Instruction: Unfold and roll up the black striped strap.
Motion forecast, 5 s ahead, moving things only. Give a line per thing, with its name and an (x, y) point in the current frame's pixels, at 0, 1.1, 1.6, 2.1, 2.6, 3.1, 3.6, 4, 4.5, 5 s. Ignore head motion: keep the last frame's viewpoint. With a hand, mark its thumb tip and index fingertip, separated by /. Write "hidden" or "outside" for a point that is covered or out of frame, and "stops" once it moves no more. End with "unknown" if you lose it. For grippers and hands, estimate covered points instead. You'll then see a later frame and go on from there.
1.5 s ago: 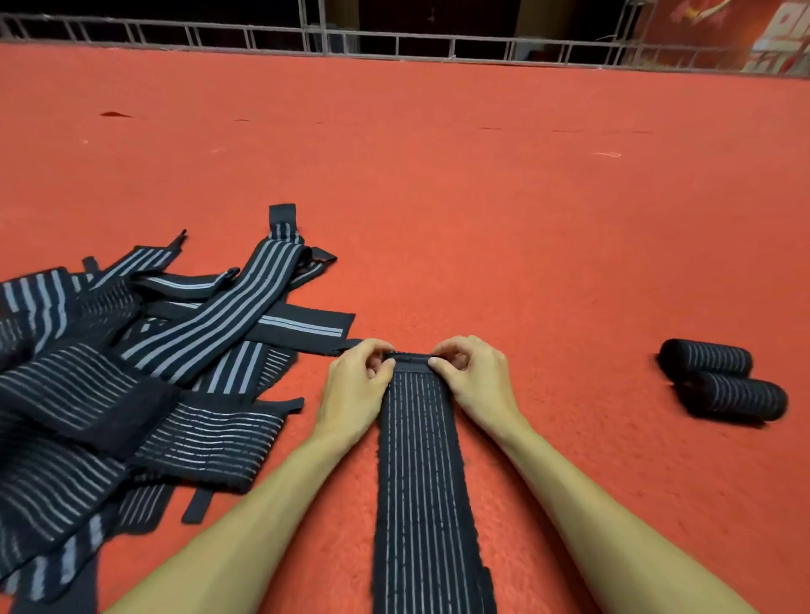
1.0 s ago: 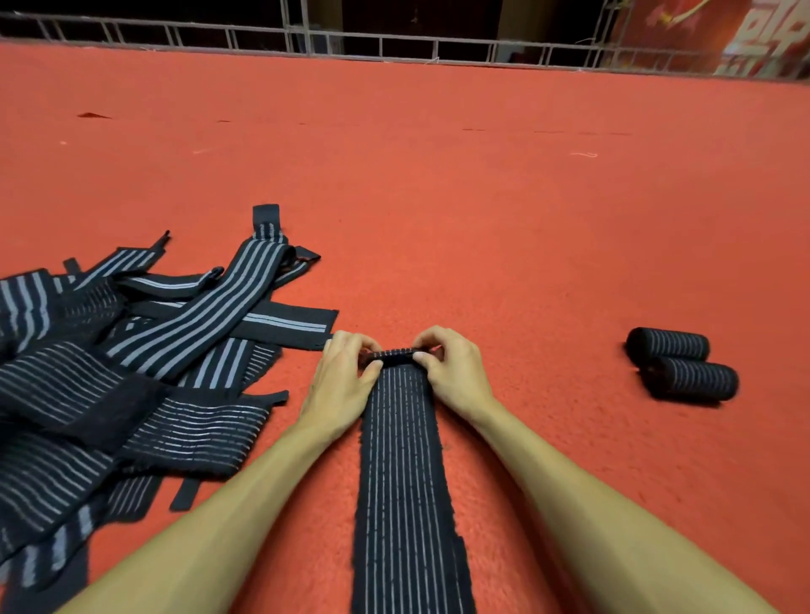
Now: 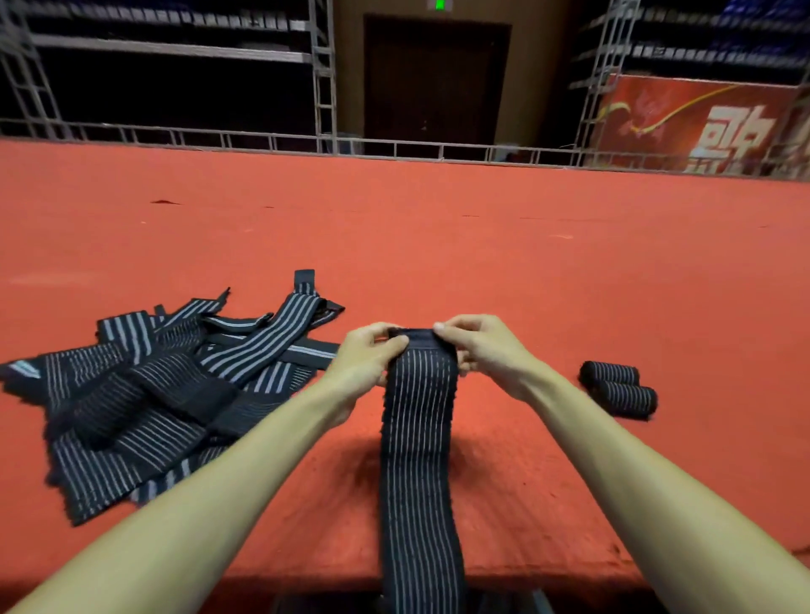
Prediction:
black thin-striped strap: (418, 462) (402, 451) (403, 445) (406, 447) (404, 461) (403, 461) (403, 455) (404, 453) (404, 446) (405, 432)
left hand: (406, 337)/(415, 340) (403, 367)/(404, 356) (400, 371)/(403, 362) (408, 361)/(410, 359) (394, 371)/(402, 358) (397, 361)/(399, 355) (397, 374)/(401, 352) (406, 370)/(402, 351) (396, 377)/(397, 357) (403, 369)/(401, 351)
right hand: (431, 327)/(435, 341) (413, 375)/(414, 364) (418, 357)/(415, 378) (414, 374)/(416, 364) (416, 360)/(410, 364) (410, 377)/(407, 365) (413, 364)/(403, 367) (410, 381)/(410, 364) (416, 362)/(409, 360) (407, 380)/(411, 362)

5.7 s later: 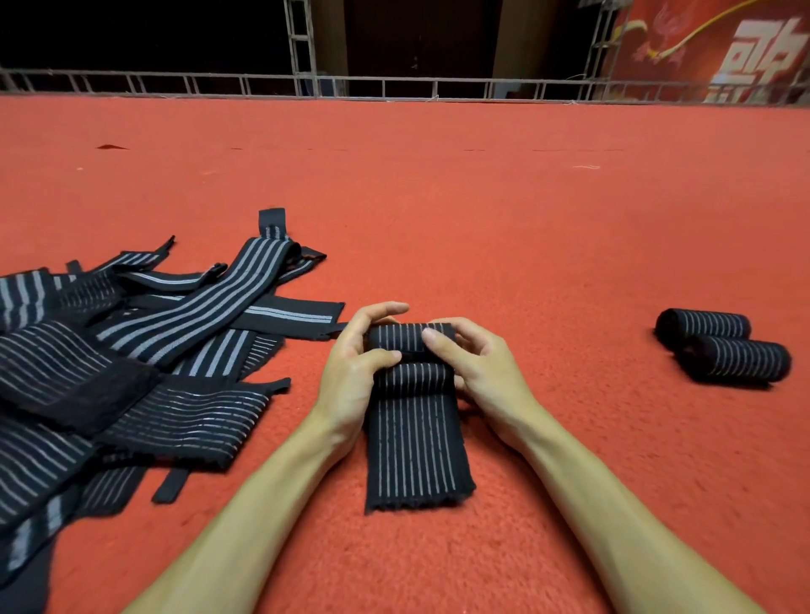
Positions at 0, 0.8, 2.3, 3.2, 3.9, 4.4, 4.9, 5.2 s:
black thin-striped strap: (413, 403) (409, 365) (433, 350) (761, 405) (752, 386) (775, 389) stops
left hand: (401, 360)/(414, 310) (406, 354)/(406, 318) (429, 356)/(416, 318) (737, 415)/(734, 387) (733, 395)/(704, 356) (507, 404)/(526, 374) (170, 401)/(191, 377) (122, 387)/(136, 368)
right hand: (422, 334)/(417, 335) (432, 332)/(429, 307) (448, 340)/(444, 325) (782, 405)/(779, 380) (780, 387)/(782, 372) (634, 399)/(612, 366) (307, 395)/(299, 372) (213, 350)/(210, 357)

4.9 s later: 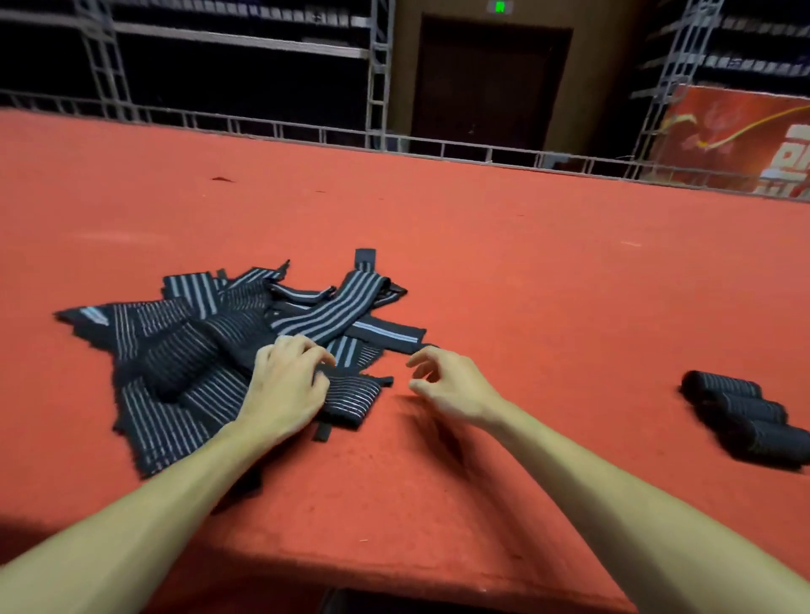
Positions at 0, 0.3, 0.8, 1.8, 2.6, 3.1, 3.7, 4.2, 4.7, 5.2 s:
black strap with wide grey stripes: (339, 310) (339, 310) (328, 307) (550, 446) (535, 464) (578, 389) (786, 431) (617, 449) (601, 472) (636, 509)
left hand: (320, 373)/(333, 360) (285, 360)/(295, 348) (293, 356)/(296, 345) (524, 453)/(536, 439) (403, 382)/(412, 369) (556, 407)/(538, 347) (798, 445)/(797, 433) (595, 440)/(590, 437) (582, 422)/(570, 401) (513, 448)/(528, 441)
right hand: (413, 384)/(406, 369) (344, 345)/(340, 350) (341, 303)/(349, 309) (637, 447)/(631, 437) (425, 388)/(433, 376) (602, 294)/(587, 280) (773, 233)/(763, 219) (620, 338)/(618, 323) (583, 370)/(580, 353) (549, 391)/(532, 373)

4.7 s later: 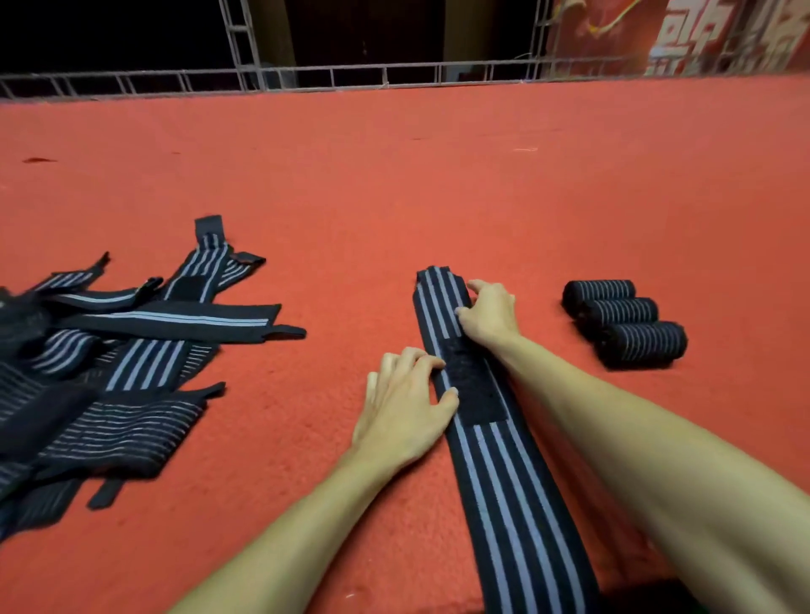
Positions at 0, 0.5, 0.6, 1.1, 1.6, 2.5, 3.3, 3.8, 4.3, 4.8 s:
black strap with wide grey stripes: (487, 424) (510, 470) stops
black thin-striped strap: (44, 420) (44, 420) (44, 420) (44, 420) (27, 441) (293, 539) (322, 535) (430, 523) (405, 485) (331, 525)
left hand: (455, 378)/(445, 354) (374, 434)/(396, 418) (314, 438)/(340, 422) (47, 480)/(84, 439) (59, 480)/(99, 442) (425, 451)/(418, 406) (347, 366)/(371, 336) (414, 427)/(425, 408) (386, 404)/(377, 390) (254, 438)/(280, 407)
right hand: (465, 309)/(463, 288) (411, 353)/(394, 334) (372, 364)/(358, 344) (163, 415)/(172, 387) (188, 405)/(207, 400) (466, 343)/(458, 330) (447, 119)/(454, 127) (425, 257)/(430, 267) (403, 322)/(409, 313) (332, 358)/(319, 343)

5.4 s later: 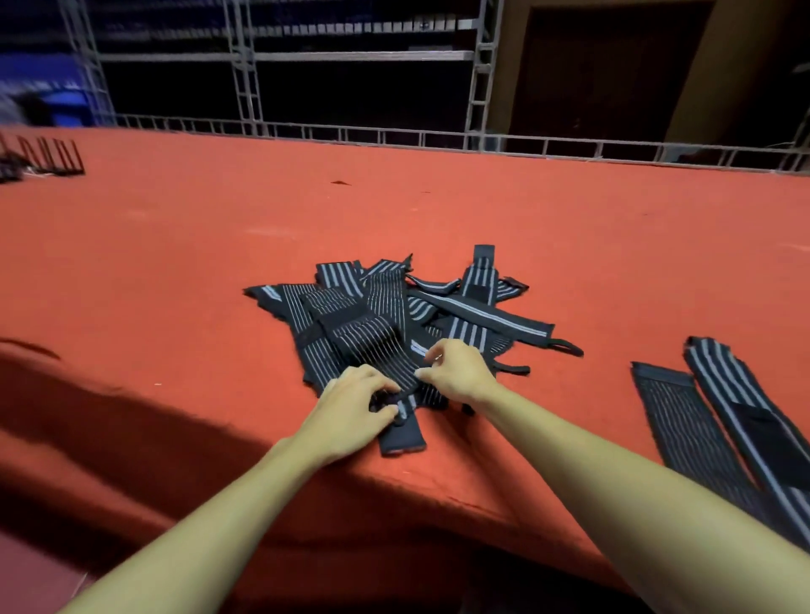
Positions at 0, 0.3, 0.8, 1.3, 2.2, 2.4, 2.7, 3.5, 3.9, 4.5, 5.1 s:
black thin-striped strap: (690, 443) (690, 443) (690, 443) (690, 443) (690, 443) (690, 443) (690, 443) (690, 443) (690, 443) (717, 502) (739, 490)
black thin-striped strap: (367, 335) (402, 341) (586, 401) (641, 447) (664, 448) (649, 452) (716, 426) (723, 498) (610, 459) (558, 495) (558, 495)
left hand: (397, 406)/(402, 389) (408, 384)/(424, 368) (573, 434)/(581, 381) (589, 428)/(600, 430) (453, 375)/(471, 367) (489, 369)/(500, 365) (629, 379)/(649, 334) outside/(771, 351) (617, 430)/(612, 406) (646, 418)/(669, 417) (677, 432)/(670, 386)
right hand: (415, 373)/(425, 368) (468, 349)/(462, 348) (736, 398)/(722, 386) (754, 418)/(722, 399) (515, 372)/(530, 389) (576, 414)/(567, 365) (664, 344)/(672, 291) (795, 225)/(774, 249) (652, 335)/(648, 325) (642, 354)/(644, 354) (707, 357)/(710, 359)

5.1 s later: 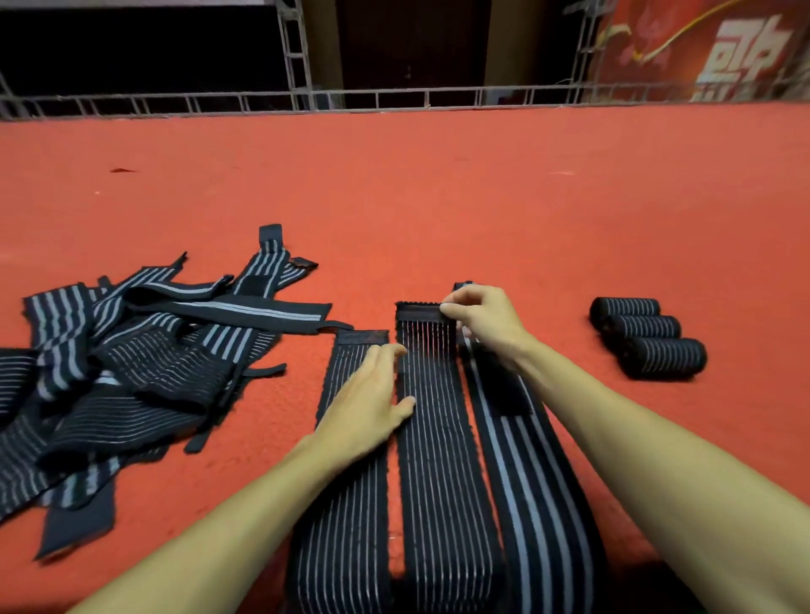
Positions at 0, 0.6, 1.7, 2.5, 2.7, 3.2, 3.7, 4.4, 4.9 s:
black thin-striped strap: (439, 449) (450, 447) (378, 447) (375, 446) (366, 445) (363, 497) (407, 445) (412, 444) (413, 434)
black thin-striped strap: (348, 475) (348, 475) (348, 475) (325, 477) (319, 473) (274, 601) (404, 467) (408, 460) (408, 447)
left hand: (417, 394)/(409, 349) (437, 428)/(451, 417) (341, 332)/(343, 329) (342, 331)/(338, 330) (347, 326)/(348, 308) (352, 321)/(376, 327) (379, 296)/(387, 294) (388, 332)/(393, 325) (385, 335)/(393, 323)
right hand: (443, 309)/(443, 311) (442, 234)/(441, 235) (378, 329)/(378, 330) (381, 327)/(378, 331) (377, 314)/(374, 312) (386, 287)/(389, 278) (405, 269)/(402, 299) (404, 319)/(396, 336) (402, 335)/(400, 326)

